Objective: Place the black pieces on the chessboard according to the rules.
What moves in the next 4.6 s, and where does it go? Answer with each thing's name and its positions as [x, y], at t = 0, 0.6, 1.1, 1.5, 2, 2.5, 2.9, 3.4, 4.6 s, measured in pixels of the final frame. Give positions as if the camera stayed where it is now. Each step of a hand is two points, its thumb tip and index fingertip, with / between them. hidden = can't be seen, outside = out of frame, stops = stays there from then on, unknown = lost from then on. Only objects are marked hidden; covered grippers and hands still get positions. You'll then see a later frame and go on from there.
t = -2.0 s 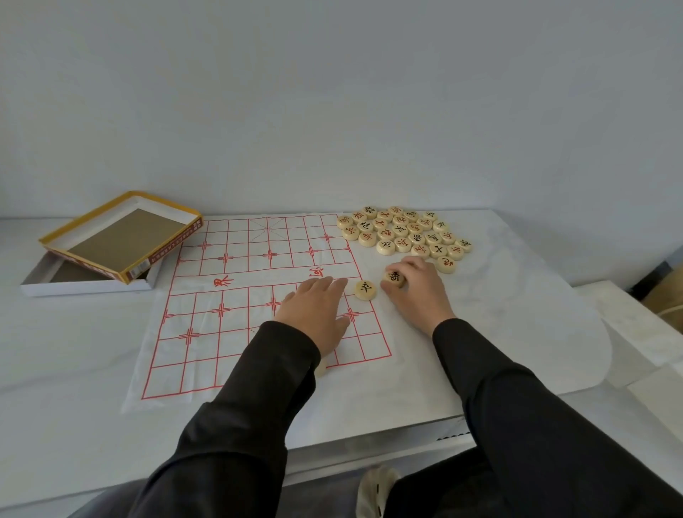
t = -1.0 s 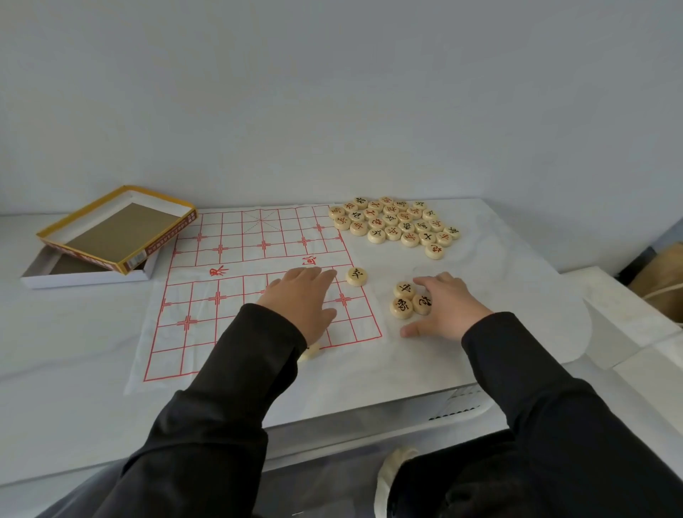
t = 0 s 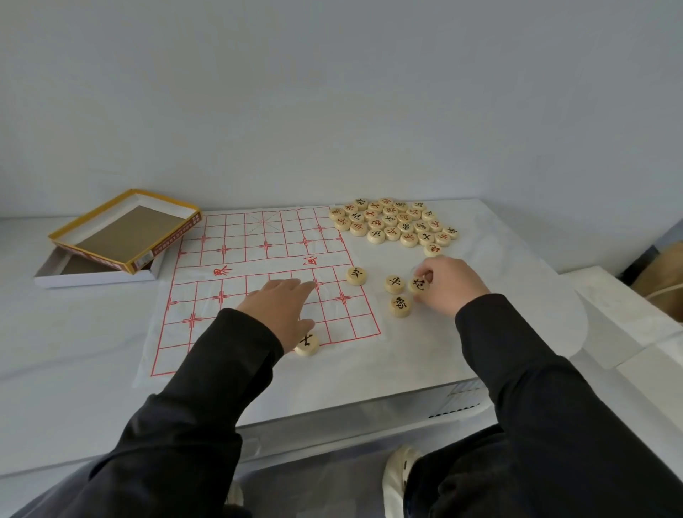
black cannon chess piece: [419, 284] [337, 298] [336, 297] [352, 279] [345, 294] stops
black chariot chess piece: [395, 284] [395, 284] [395, 284] [395, 284] [395, 284] [395, 284] [393, 281] [383, 319] [381, 331]
left hand: [317, 316]/[315, 275] [311, 318]/[306, 278] [311, 316]/[305, 278] [311, 315]/[305, 277] [311, 316]/[306, 280] [312, 316]/[308, 278] [299, 309]/[297, 273] [310, 313]/[315, 281] [313, 314]/[318, 285]
right hand: [418, 289]/[413, 274] [340, 299]/[324, 275] [334, 302]/[332, 288] [344, 288]/[342, 280] [340, 300]/[334, 293] [412, 261]/[401, 257] [382, 286]/[390, 275] [377, 323]/[367, 310] [409, 300]/[400, 284]

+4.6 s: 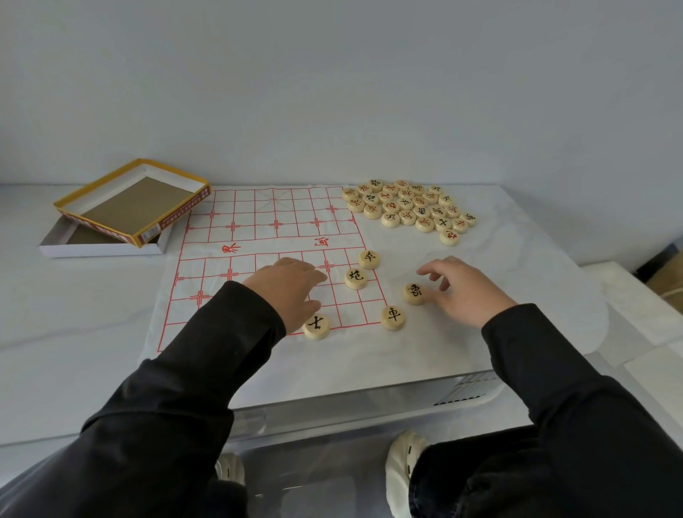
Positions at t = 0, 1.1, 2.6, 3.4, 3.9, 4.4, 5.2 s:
black elephant chess piece: [414, 293] [346, 320] stops
black cannon chess piece: hidden hidden [369, 196] [369, 196] [369, 196] [369, 196] [376, 209]
black soldier chess piece: hidden hidden [374, 201] [374, 201] [374, 201] [374, 201] [379, 222]
left hand: [324, 297]/[329, 267] [299, 299]/[299, 271] [346, 255]/[343, 211] [348, 254]/[344, 210] [340, 246]/[334, 200] stops
right hand: [423, 286]/[414, 270] [338, 325]/[328, 304] [415, 235]/[417, 217] [431, 213]/[430, 203] [361, 203]/[364, 185] [366, 198]/[370, 183] [372, 226]/[372, 209]

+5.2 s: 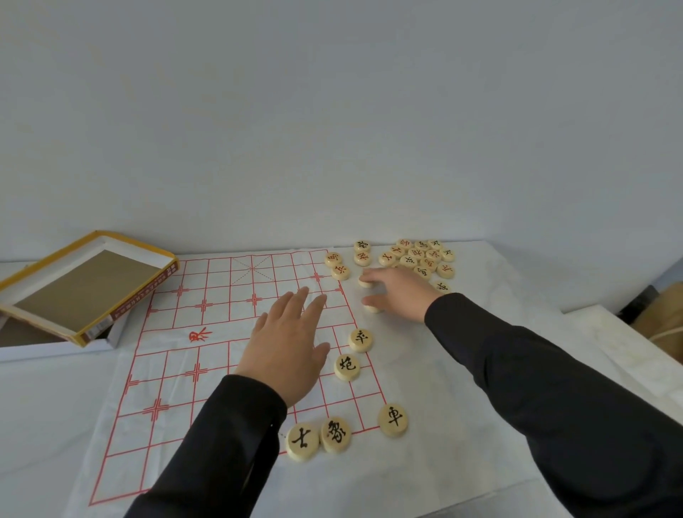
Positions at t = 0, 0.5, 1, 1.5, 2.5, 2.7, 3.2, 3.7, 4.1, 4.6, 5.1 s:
black cannon chess piece: [366, 282] [380, 308] [380, 308] [386, 330] [417, 376] stops
black general chess piece: [362, 246] [362, 246] [366, 252] [390, 312] [419, 354] stops
black soldier chess piece: [371, 305] [437, 369] stops
black elephant chess piece: hidden hidden hidden hidden [415, 283] [415, 283] [415, 283] [415, 283] [421, 301] [430, 333] [432, 342]
black soldier chess piece: hidden hidden hidden hidden hidden hidden hidden hidden [418, 286] [426, 318] [427, 322]
red-marked round chess piece: hidden hidden hidden hidden [419, 313] [414, 311] [395, 292] [384, 294] stops
left hand: [331, 332]/[324, 279] [328, 330]/[320, 277] [328, 330]/[320, 278] [332, 341]/[327, 289] [334, 350]/[330, 297] [332, 348]/[328, 296] [333, 347]/[328, 295] [335, 349]/[332, 297] [333, 352]/[330, 302] stops
right hand: [362, 298]/[360, 276] [377, 265]/[365, 247] [382, 266]/[365, 244] [409, 315]/[386, 308] [439, 332]/[427, 315] [422, 321]/[413, 306] [411, 294]/[405, 295] [382, 309]/[378, 296] [418, 296]/[410, 279] [434, 332]/[418, 319] [425, 282]/[418, 249]

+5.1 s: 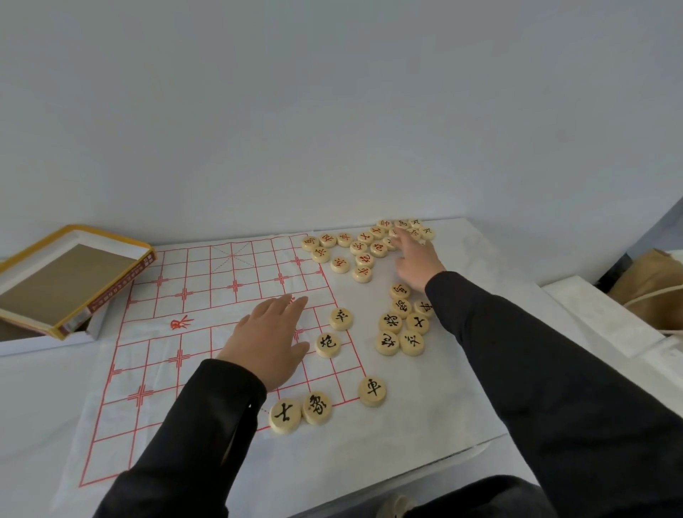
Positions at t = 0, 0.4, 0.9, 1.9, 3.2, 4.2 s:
black cannon chess piece: [386, 343] [386, 343] [386, 343] [386, 343] [387, 362] [344, 328]
black-marked round chess piece: [396, 236] [400, 288] stops
left hand: [311, 335]/[305, 286] [314, 338]/[308, 287] [311, 336]/[305, 286] [307, 336]/[301, 287] [295, 372]/[291, 315] [231, 353]/[227, 309]
right hand: [403, 261]/[396, 229] [426, 260]/[421, 241] [413, 249]/[416, 226] [412, 241]/[408, 229] [365, 349]/[360, 315] [338, 338]/[347, 307]

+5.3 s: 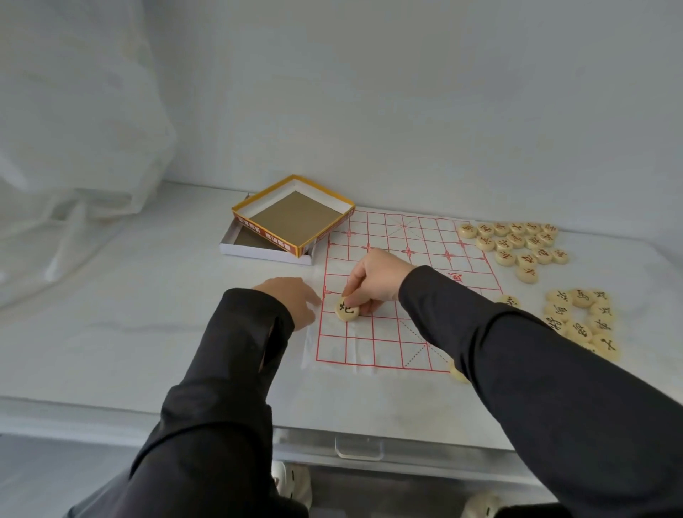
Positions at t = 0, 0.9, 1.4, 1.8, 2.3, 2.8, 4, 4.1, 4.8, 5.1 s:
black general chess piece: [552, 326] [552, 326] [552, 326] [552, 326] [552, 326] hidden [548, 326] [549, 316] [441, 328] [435, 345]
left hand: [314, 311]/[322, 297] [327, 335]/[327, 283] [322, 350]/[322, 288] [321, 351]/[320, 290] [350, 315]/[338, 269] [424, 293]/[422, 262] [496, 304]/[495, 285] [489, 298]/[489, 279] [406, 293]/[403, 277] [420, 357]/[417, 296]
right hand: [344, 302]/[341, 298] [337, 316]/[338, 301] [342, 311]/[342, 300] [338, 313]/[337, 300] [368, 281]/[366, 275] [466, 293]/[453, 285] [544, 322]/[547, 303] [540, 313]/[551, 297] [439, 324]/[429, 311] [424, 335]/[427, 327]

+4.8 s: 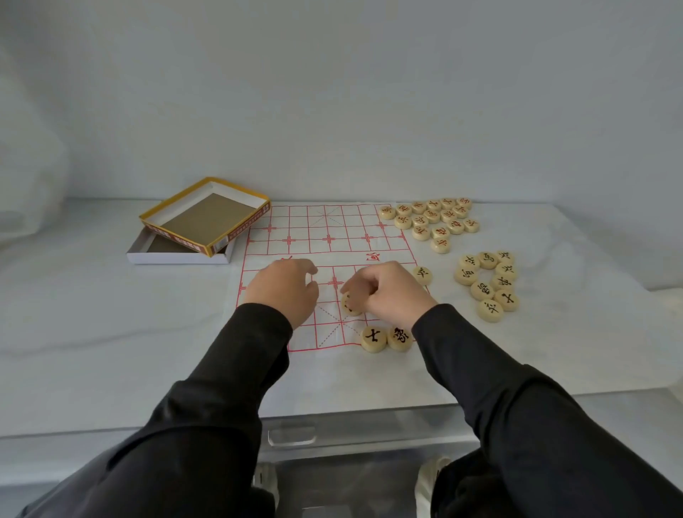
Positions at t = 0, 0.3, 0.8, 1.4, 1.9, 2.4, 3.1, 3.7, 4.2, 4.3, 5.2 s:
black general chess piece: [351, 304] [347, 322] [341, 336] [346, 340] [344, 339] [345, 341] hidden hidden hidden hidden hidden
black horse chess piece: [502, 282] [502, 282] [502, 282] [502, 282] [502, 282] [502, 282] [502, 282] [502, 282] [502, 282] [495, 285] [429, 322]
left hand: [315, 276]/[315, 262] [333, 335]/[332, 278] [322, 345]/[321, 289] [324, 340]/[324, 286] [325, 346]/[327, 293] [334, 336]/[333, 287] [404, 291]/[406, 272] [415, 294]/[417, 270] [418, 295]/[420, 270] [420, 298]/[423, 272] [388, 296]/[386, 275]
right hand: [347, 301]/[337, 290] [333, 314]/[336, 306] [329, 328]/[332, 321] [338, 322]/[336, 319] [335, 349]/[328, 328] [361, 294]/[351, 287] [437, 283]/[425, 281] [531, 284]/[527, 290] [532, 267]/[515, 258] [497, 263]/[486, 270] [423, 330]/[423, 311]

